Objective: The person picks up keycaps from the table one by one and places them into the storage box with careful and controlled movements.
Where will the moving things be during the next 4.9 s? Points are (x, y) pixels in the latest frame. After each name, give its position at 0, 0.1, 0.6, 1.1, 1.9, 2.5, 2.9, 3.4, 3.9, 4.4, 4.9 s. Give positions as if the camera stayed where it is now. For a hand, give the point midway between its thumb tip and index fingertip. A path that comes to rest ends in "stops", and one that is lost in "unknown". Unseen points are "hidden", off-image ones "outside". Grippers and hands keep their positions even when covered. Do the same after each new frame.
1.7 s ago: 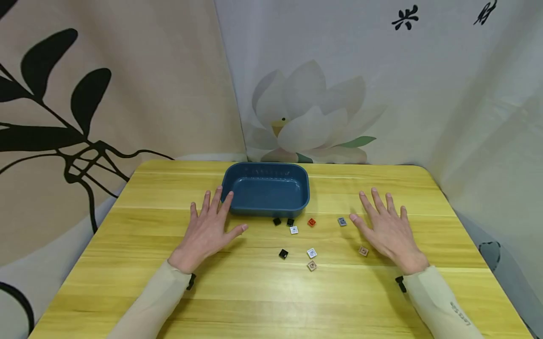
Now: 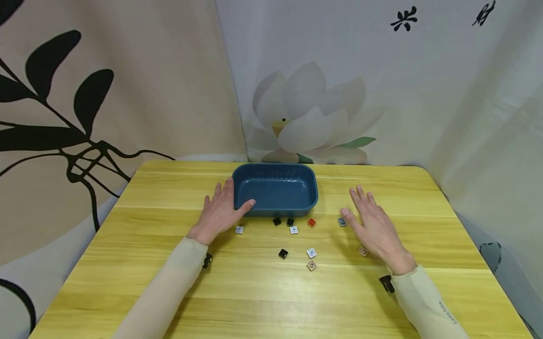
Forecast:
tan keycap: (363, 250) (363, 250) (363, 250) (363, 250) (359, 252) (340, 227) (325, 211) (309, 192) (301, 186) (296, 190) (294, 195)

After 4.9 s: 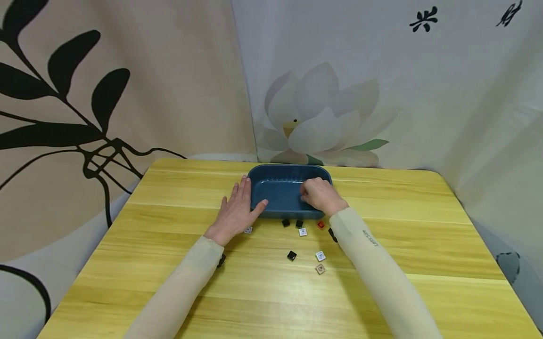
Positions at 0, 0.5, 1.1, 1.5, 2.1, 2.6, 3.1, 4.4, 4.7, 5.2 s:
gray keycap: (353, 226) (353, 226) (353, 226) (353, 226) (353, 226) (353, 226) (354, 227) (352, 211) (345, 206) (333, 200)
right hand: (296, 195) (297, 191) (325, 188) (342, 197) (344, 213) (340, 224) (342, 228) (342, 213) (335, 207) (323, 202)

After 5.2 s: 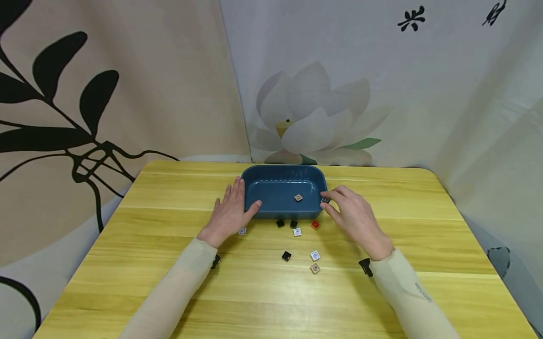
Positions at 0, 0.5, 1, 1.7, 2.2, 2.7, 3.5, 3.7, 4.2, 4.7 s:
gray keycap: (326, 200) (316, 196) (308, 194) (303, 196) (301, 199) (299, 200) stops
right hand: (316, 201) (307, 198) (299, 195) (294, 197) (291, 200) (289, 202) (296, 194) (298, 200) (292, 222) (276, 249)

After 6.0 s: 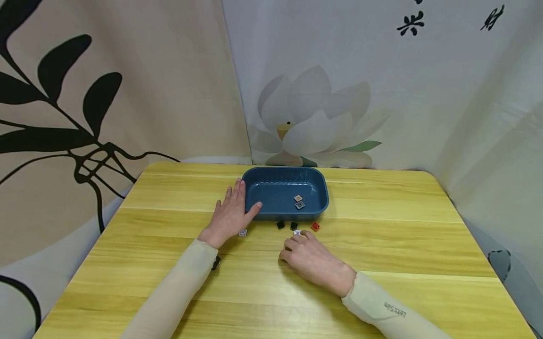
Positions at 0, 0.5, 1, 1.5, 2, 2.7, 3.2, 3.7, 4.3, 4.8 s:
black keycap: hidden (290, 244) (299, 225) (308, 201) stops
right hand: (280, 260) (284, 244) (292, 228) (299, 203) (299, 199) (297, 199) (298, 200) (299, 191) (305, 209) (305, 230)

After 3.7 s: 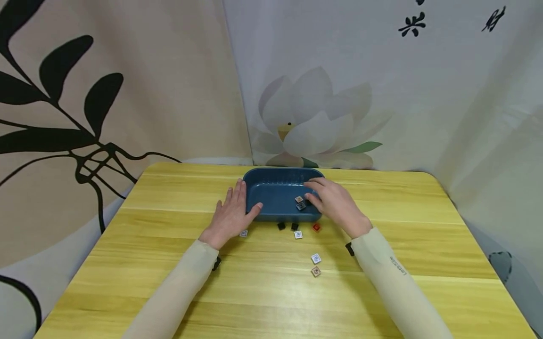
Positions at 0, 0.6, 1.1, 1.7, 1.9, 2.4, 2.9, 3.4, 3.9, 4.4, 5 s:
white keycap: (316, 258) (316, 258) (316, 258) (316, 258) (316, 258) (316, 258) (315, 258) (315, 258) (316, 249) (320, 227) (319, 207)
right hand: (299, 192) (306, 210) (306, 231) (300, 243) (298, 246) (301, 252) (306, 257) (308, 258) (310, 249) (312, 228) (309, 207)

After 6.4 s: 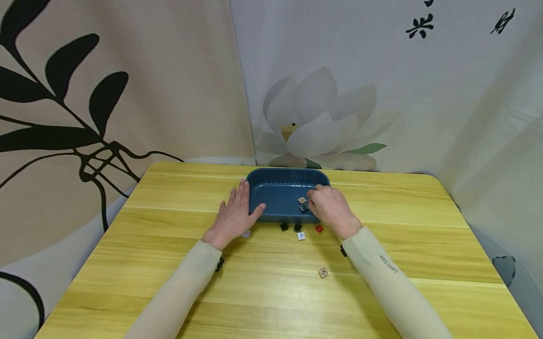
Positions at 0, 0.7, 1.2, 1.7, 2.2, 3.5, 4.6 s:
right hand: (304, 200) (304, 206) (302, 200) (306, 207) (306, 230) (313, 275) (316, 275)

